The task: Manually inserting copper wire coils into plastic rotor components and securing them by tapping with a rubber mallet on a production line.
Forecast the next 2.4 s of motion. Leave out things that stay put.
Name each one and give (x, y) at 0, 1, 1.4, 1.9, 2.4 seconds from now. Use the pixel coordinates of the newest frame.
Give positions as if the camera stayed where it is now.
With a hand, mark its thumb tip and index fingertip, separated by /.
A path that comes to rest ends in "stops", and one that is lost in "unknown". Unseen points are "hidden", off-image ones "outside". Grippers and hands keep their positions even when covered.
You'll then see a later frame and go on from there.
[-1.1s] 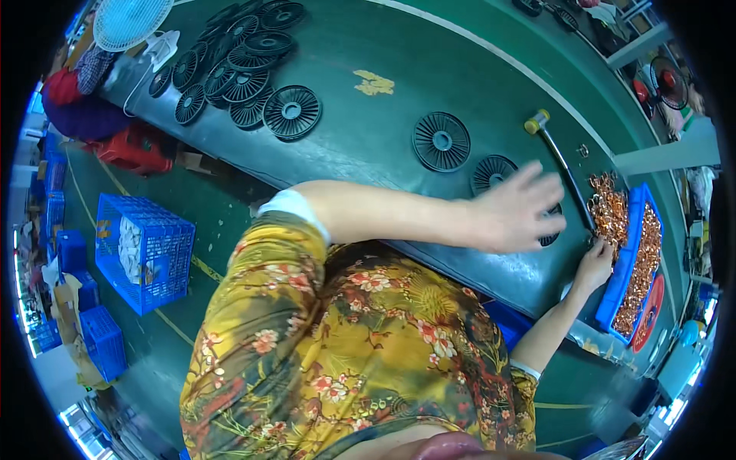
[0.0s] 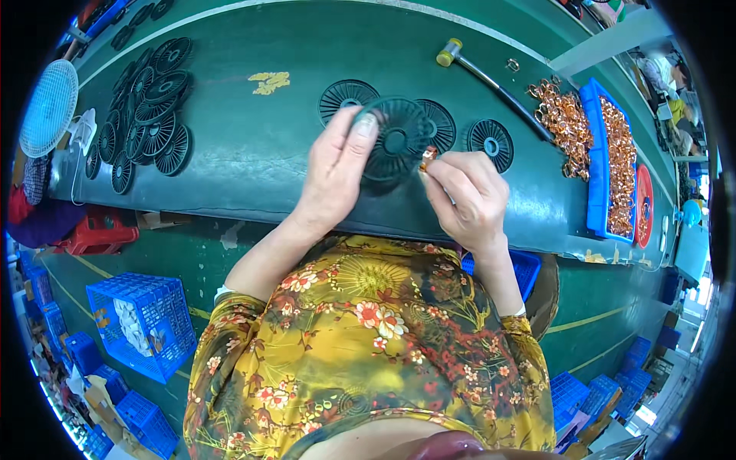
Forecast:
dark green spoked plastic rotor disc: (393, 141) (400, 164) (403, 167) (398, 161) (404, 183)
small copper ring coil: (428, 159) (445, 172) (409, 170) (403, 161) hidden
left hand: (364, 121)/(377, 114) (378, 142)/(388, 141) (387, 147)/(392, 139) (388, 152)/(380, 130) (407, 179)/(400, 152)
right hand: (427, 175)/(434, 167) (434, 191)/(439, 172) (412, 188)/(415, 180) (404, 181)/(410, 168) (409, 204)/(414, 185)

